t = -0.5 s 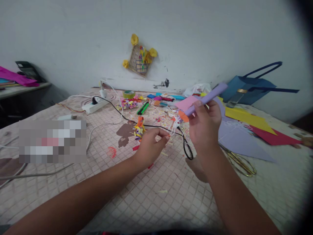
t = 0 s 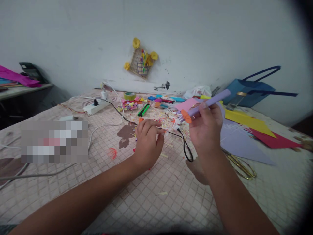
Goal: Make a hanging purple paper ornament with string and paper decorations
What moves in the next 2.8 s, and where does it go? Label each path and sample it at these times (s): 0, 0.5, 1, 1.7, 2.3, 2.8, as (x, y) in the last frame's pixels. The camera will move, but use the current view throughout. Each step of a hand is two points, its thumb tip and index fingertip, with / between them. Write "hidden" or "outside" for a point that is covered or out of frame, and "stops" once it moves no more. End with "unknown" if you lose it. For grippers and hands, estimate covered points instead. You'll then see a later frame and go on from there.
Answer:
purple paper tube with orange disc and white strings: (205, 104) (203, 105) (198, 106) (195, 109) stops
left hand: (160, 133)/(163, 135) (168, 133)/(165, 133) (164, 133)/(161, 132) stops
right hand: (201, 104)/(205, 104) (197, 105)/(203, 105) (191, 108)/(199, 106) (186, 109)/(194, 108) stops

